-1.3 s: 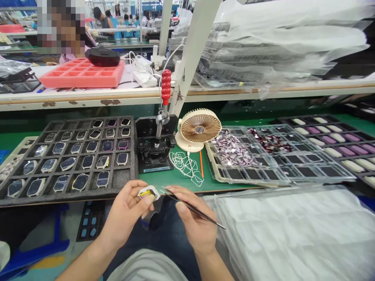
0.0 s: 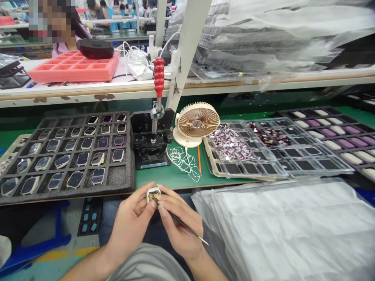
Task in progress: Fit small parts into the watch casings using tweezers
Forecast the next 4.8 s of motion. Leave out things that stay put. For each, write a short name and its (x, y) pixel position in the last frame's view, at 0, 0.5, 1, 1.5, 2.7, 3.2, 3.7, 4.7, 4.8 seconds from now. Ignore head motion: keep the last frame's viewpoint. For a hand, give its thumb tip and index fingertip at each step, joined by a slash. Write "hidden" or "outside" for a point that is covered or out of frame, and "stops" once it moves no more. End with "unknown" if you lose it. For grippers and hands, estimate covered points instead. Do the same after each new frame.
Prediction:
black tweezers: (179, 220) (179, 218) (179, 217) (185, 210) (227, 200) (261, 154) (252, 151) (208, 225) (202, 228)
cream watch casing: (154, 195) (154, 195) (154, 196) (156, 197) (159, 208) (159, 212) (163, 207) (177, 193) (176, 192)
left hand: (159, 199)/(155, 183) (159, 199)/(156, 184) (159, 197)/(156, 184) (151, 192)/(156, 186) (163, 207)/(165, 200) (161, 218)/(162, 202) (184, 174)/(180, 171) (177, 188)/(176, 181) (178, 192)/(174, 180)
right hand: (163, 209)/(159, 205) (163, 208)/(160, 204) (163, 208)/(160, 205) (171, 208)/(169, 205) (212, 188)/(202, 188) (253, 155)/(258, 158) (254, 153)/(259, 150) (192, 210)/(185, 202) (190, 211)/(182, 203)

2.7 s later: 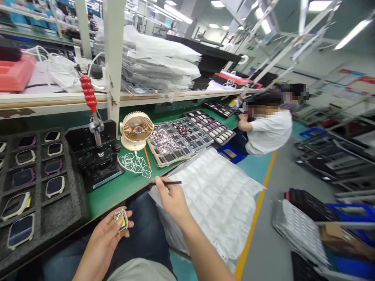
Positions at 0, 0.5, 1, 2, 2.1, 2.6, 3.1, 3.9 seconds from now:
black tweezers: (168, 183) (179, 143) (175, 142) (159, 209) (156, 215) (151, 222) (154, 209) (230, 250)
cream watch casing: (121, 220) (123, 225) (129, 217) (134, 195) (134, 194) (132, 196) (136, 200) (159, 227)
left hand: (124, 216)/(125, 208) (125, 229)/(123, 212) (137, 176)/(134, 174) (132, 192)/(130, 186) (134, 195)/(129, 185) (131, 200)/(126, 189) (132, 205)/(128, 191) (160, 221)/(154, 209)
right hand: (158, 178)/(152, 182) (176, 145)/(179, 146) (176, 144)/(178, 141) (147, 204)/(141, 200) (146, 206)/(139, 203) (143, 206)/(139, 203) (142, 207)/(137, 188) (231, 252)/(229, 249)

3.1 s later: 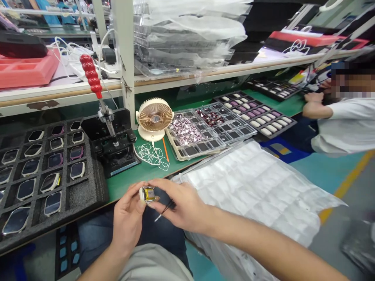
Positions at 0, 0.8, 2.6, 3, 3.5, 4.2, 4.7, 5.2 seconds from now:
black tweezers: (166, 208) (268, 272) (213, 240) (196, 261) (189, 258) (166, 240) (164, 236) (196, 219)
cream watch casing: (147, 194) (173, 224) (169, 242) (158, 225) (156, 223) (146, 212) (151, 216) (162, 233)
cream watch back cover: hidden hidden (186, 231) (164, 228) (160, 224) (148, 212) (151, 215) (163, 232)
left hand: (142, 199)/(140, 185) (174, 219)/(170, 205) (168, 235)/(171, 221) (159, 232)/(157, 210) (156, 235)/(154, 210) (143, 209)/(144, 199) (146, 213)/(145, 203) (160, 229)/(163, 228)
right hand: (153, 203)/(148, 183) (271, 275)/(266, 270) (192, 249)/(188, 231) (168, 242)/(167, 234) (164, 237)/(164, 230) (155, 222)/(154, 210) (153, 224)/(158, 231) (184, 210)/(184, 228)

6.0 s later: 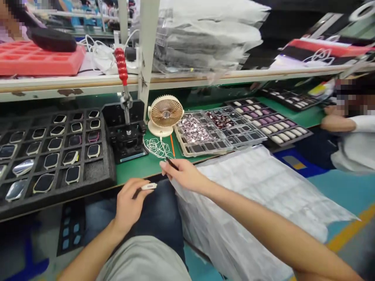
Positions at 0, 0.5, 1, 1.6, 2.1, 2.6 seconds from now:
black tweezers: (172, 164) (183, 177) (186, 222) (169, 225) (176, 226) (185, 231)
cream watch casing: (149, 187) (147, 193) (153, 200) (156, 199) (163, 202) (171, 206)
cream watch back cover: (149, 185) (147, 191) (153, 198) (156, 198) (163, 201) (171, 205)
left hand: (150, 190)/(152, 186) (145, 194)/(148, 189) (148, 201)/(155, 195) (148, 201)/(160, 197) (155, 205)/(169, 203) (163, 201)/(175, 202)
right hand: (159, 166)/(164, 181) (171, 178)/(168, 192) (171, 206)/(166, 202) (163, 203)/(160, 201) (170, 208)/(169, 207) (179, 209)/(178, 208)

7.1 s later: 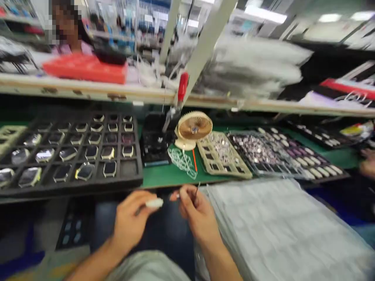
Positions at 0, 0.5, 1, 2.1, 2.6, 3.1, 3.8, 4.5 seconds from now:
black tweezers: (196, 193) (185, 200) (186, 208) (188, 198) (204, 163) (219, 126) (198, 91) (189, 173)
cream watch casing: (154, 204) (161, 195) (164, 197) (172, 201) (167, 169) (164, 164) (162, 158) hidden
cream watch back cover: (154, 202) (162, 194) (164, 196) (172, 200) (167, 168) (164, 163) (161, 158) hidden
red-handled press lever: (183, 86) (183, 86) (183, 86) (183, 86) (183, 86) (183, 86) (183, 108) (175, 131)
left hand: (157, 208)/(160, 206) (158, 195)/(167, 190) (160, 197)/(166, 194) (165, 201)/(175, 199) (165, 169)/(169, 164) (156, 162)/(162, 154) (163, 177)/(168, 164) (116, 170)/(113, 166)
right hand: (181, 197)/(176, 200) (174, 196)/(171, 196) (180, 204)/(175, 198) (176, 203)/(171, 195) (193, 154)/(184, 159) (209, 117)/(195, 123) (187, 82)/(179, 97) (178, 161)/(175, 167)

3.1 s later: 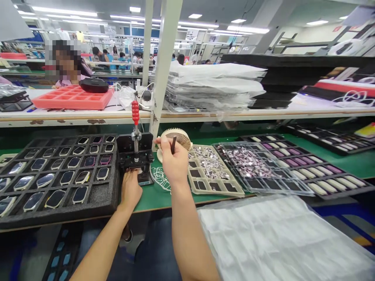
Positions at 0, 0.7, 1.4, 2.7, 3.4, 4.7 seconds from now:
black tweezers: (173, 145) (144, 117) (152, 193) (186, 221) (155, 236) (158, 235)
cream watch casing: (80, 194) (80, 194) hidden (131, 211) (134, 219) (134, 217)
red-handled press lever: (135, 112) (142, 129) (143, 149) stops
left hand: (135, 180)/(142, 171) (140, 196)/(145, 181) (86, 192)/(83, 188) (134, 207)/(137, 204) (138, 214)/(142, 214) (133, 210)/(141, 209)
right hand: (162, 137)/(154, 142) (128, 111)/(131, 122) (142, 181)/(141, 187) (175, 212)/(160, 211) (143, 228)/(138, 220) (147, 227)/(143, 223)

